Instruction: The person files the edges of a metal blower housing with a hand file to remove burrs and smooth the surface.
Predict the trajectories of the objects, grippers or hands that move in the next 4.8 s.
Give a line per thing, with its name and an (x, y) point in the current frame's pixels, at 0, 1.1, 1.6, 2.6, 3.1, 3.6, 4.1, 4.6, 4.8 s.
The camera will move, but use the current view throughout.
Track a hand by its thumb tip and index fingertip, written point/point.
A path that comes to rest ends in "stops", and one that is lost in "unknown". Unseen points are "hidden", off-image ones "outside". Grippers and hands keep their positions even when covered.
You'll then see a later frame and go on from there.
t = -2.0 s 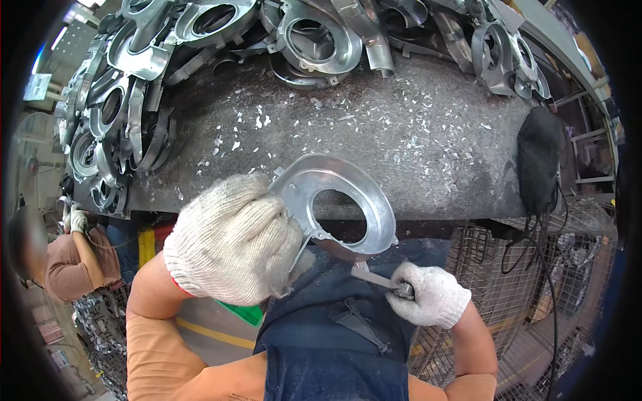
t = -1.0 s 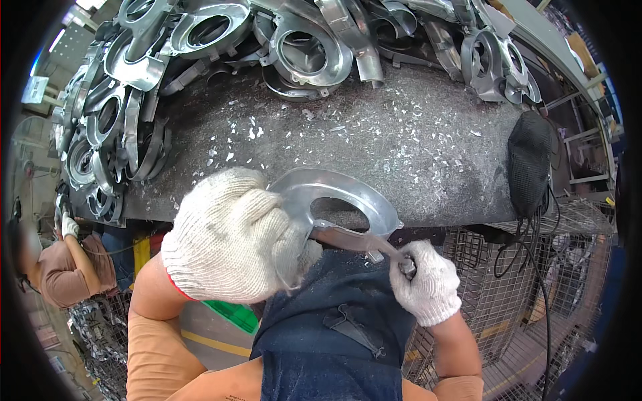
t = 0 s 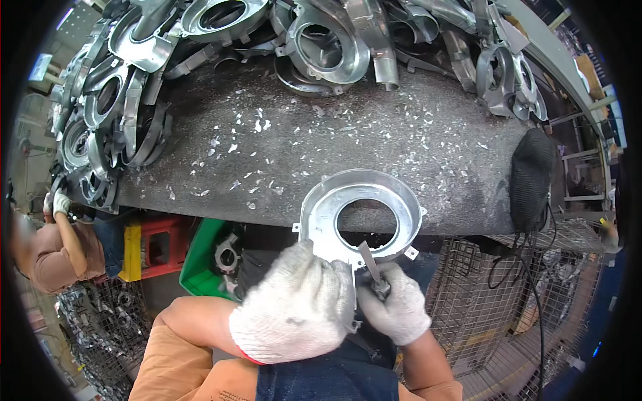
metal blower housing: (356, 221) (363, 218) (368, 208) (358, 220) (322, 220) (327, 227) (330, 231) (338, 224) (356, 241)
flat metal hand file: (373, 271) (378, 281) (388, 262) (353, 273) (352, 301) (327, 258) (332, 281) (339, 272) (337, 267)
left hand: (333, 296)/(335, 267) (343, 310)/(358, 276) (349, 308)/(362, 267) (306, 304)/(328, 263) (284, 269)/(282, 251) (287, 273)/(284, 259) (292, 286)/(290, 269) (298, 277)/(296, 261) (311, 290)/(309, 270)
right hand: (357, 295)/(368, 282) (367, 306)/(360, 290) (374, 283)/(381, 268) (338, 309)/(339, 298) (341, 343)/(339, 321) (314, 303)/(315, 285) (313, 304)/(314, 287) (326, 308)/(325, 291) (366, 303)/(360, 286)

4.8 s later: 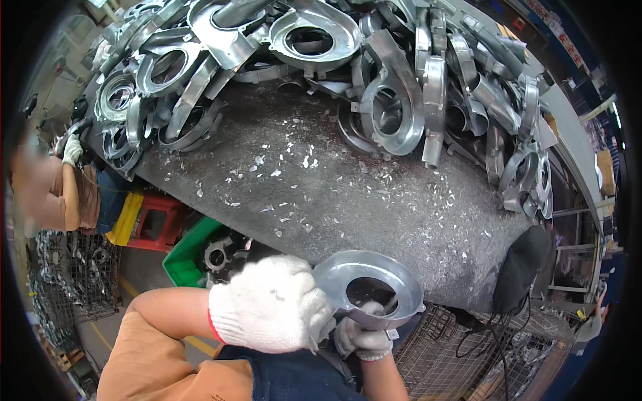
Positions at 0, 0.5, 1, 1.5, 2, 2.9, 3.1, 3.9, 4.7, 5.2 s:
metal blower housing: (363, 289) (230, 229) hidden hidden hidden hidden hidden hidden hidden hidden
flat metal hand file: (330, 303) (327, 292) (359, 295) (372, 302) (378, 297) (357, 308) (348, 311) (336, 321) (337, 303) (349, 289)
metal blower housing: (392, 104) (392, 104) (392, 104) (376, 126) (308, 223) (306, 244) (312, 246) (311, 244) (309, 251) (332, 240)
left hand: (312, 319)/(317, 303) (176, 244)/(172, 246) (268, 213)/(269, 188) (336, 117)/(322, 90) (303, 177)/(317, 152) (297, 284)/(280, 275) (296, 292)/(290, 277) (289, 291)/(281, 279) (285, 297)/(274, 293) (306, 270)/(307, 216)
right hand: (349, 341)/(349, 325) (301, 333)/(329, 297) (332, 332)/(362, 301) (345, 338)/(372, 306) (366, 328)/(380, 301) (368, 350)/(374, 323) (363, 354)/(369, 324) (352, 358)/(354, 325) (343, 350)/(353, 316) (361, 336)/(364, 299)

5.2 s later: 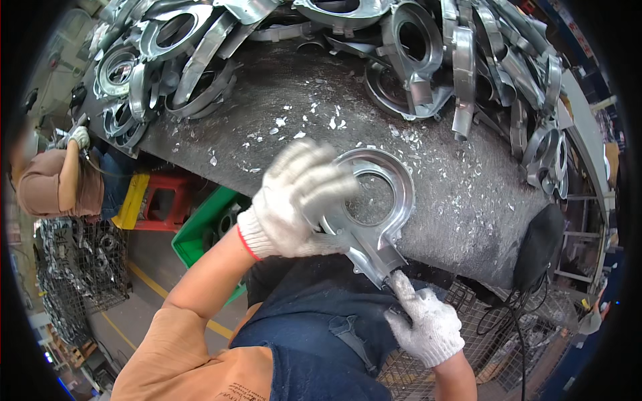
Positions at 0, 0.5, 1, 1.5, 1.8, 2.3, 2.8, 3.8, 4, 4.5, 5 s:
flat metal hand file: (379, 264) (377, 265) (363, 225) (374, 221) (392, 201) (414, 211) (418, 214) (438, 233) (435, 225) (465, 287) (436, 261)
metal blower housing: (369, 209) (367, 210) (370, 209) (373, 212) (369, 215) (372, 217) (375, 218) (400, 226) (399, 225) (386, 220) (382, 225)
left hand: (336, 242)/(341, 182) (330, 246)/(331, 157) (338, 232)/(336, 159) (341, 228)/(341, 159) (339, 231)/(342, 161) (341, 233)/(349, 172) (351, 242)/(359, 175) (400, 275)/(379, 270) (398, 281)/(380, 270) (379, 276)/(369, 267) (360, 265)/(361, 267)
right hand: (390, 314)/(395, 274) (393, 317)/(393, 277) (384, 287)/(384, 241) (391, 282)/(391, 237) (406, 260)/(411, 215) (422, 271)/(431, 225) (425, 268)/(433, 224) (438, 287)/(453, 239) (438, 282)/(452, 235) (437, 297)/(447, 288) (417, 273)/(429, 270)

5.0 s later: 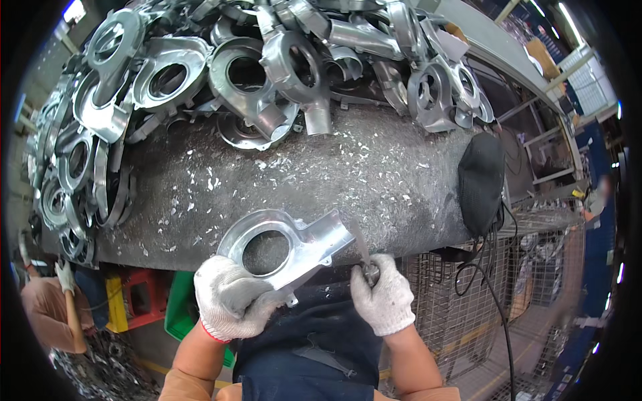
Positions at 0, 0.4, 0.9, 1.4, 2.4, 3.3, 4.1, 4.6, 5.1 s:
flat metal hand file: (365, 256) (340, 260) (365, 262) (372, 260) (341, 274) (314, 316) (323, 332) (326, 313) (325, 316)
metal blower housing: (278, 253) (272, 251) (277, 253) (288, 266) (276, 266) (269, 262) (273, 262) (281, 261) (282, 261)
left hand: (275, 294)/(274, 296) (264, 292)/(259, 291) (284, 300)/(273, 295) (328, 308)/(307, 313) (294, 307)/(284, 304) (269, 319)/(243, 298) (270, 313)/(258, 294) (286, 320)/(266, 288) (290, 315)/(270, 285)
right hand: (351, 274)/(364, 266) (338, 277)/(354, 268) (345, 283)/(360, 271) (358, 277)/(371, 270) (332, 296)/(341, 282) (336, 337)/(331, 327) (355, 335)/(354, 326) (338, 327)/(341, 315) (340, 321)/(345, 313)

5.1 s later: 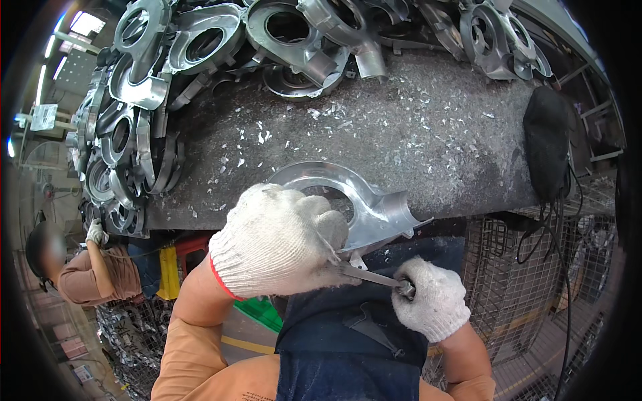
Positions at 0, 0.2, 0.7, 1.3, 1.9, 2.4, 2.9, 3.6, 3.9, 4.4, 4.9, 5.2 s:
flat metal hand file: (381, 280) (388, 265) (378, 248) (391, 239) (399, 270) (411, 249) (399, 251) (419, 242) (414, 250) (413, 258) (414, 275) (398, 264)
metal blower housing: (336, 213) (336, 208) (339, 203) (338, 206) (333, 186) (324, 190) (341, 209) (331, 215) (330, 221) (332, 220) (332, 215) (338, 213)
left hand: (341, 275)/(321, 240) (336, 268)/(321, 236) (350, 270)/(321, 228) (350, 271)/(318, 238) (361, 267)/(357, 233) (281, 236)/(282, 206) (350, 281)/(341, 268) (358, 283)/(340, 278) (371, 277)/(355, 278) (365, 284)/(348, 280) (345, 284)/(333, 274) (348, 284)/(332, 274)
right hand: (396, 287)/(403, 278) (412, 270)/(420, 262) (392, 262)/(401, 247) (390, 257)/(399, 245) (394, 318)/(391, 305) (391, 295)/(394, 281) (379, 277)/(389, 262) (399, 260)/(409, 252) (400, 263)/(407, 251) (397, 263)/(401, 250) (396, 305)/(396, 294) (392, 298)/(392, 288)

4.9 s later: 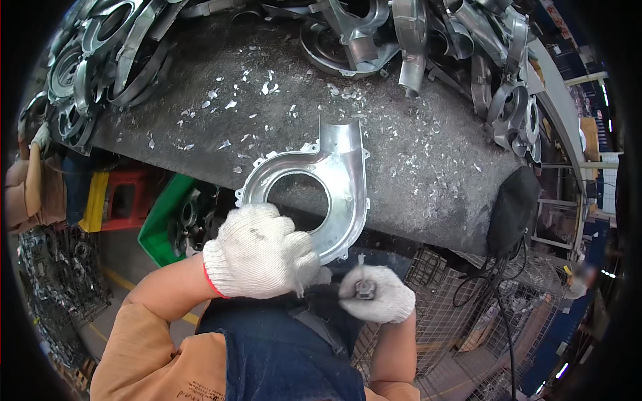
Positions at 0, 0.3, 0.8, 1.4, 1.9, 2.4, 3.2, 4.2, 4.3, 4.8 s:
flat metal hand file: (363, 281) (349, 265) (351, 273) (377, 251) (376, 256) (351, 270) (340, 311) (353, 293) (356, 287) (355, 278)
metal blower housing: (309, 198) (317, 199) (322, 181) (323, 195) (314, 216) (316, 213) (323, 223) (336, 216) stops
left hand: (300, 274)/(294, 261) (305, 275)/(292, 261) (318, 267)/(321, 243) (271, 235)/(276, 222) (279, 286)/(296, 267) (295, 289)/(308, 250) (296, 301)/(308, 280) (322, 286)/(330, 247) (328, 292)/(336, 248) (322, 293)/(340, 249)
right hand: (339, 305)/(341, 294) (337, 297)/(338, 288) (337, 303)/(338, 291) (346, 281)/(353, 272) (341, 280)/(349, 271) (338, 274)/(349, 263) (348, 322)/(349, 312) (376, 299)/(381, 286) (378, 294)/(384, 280) (363, 285)/(380, 268)

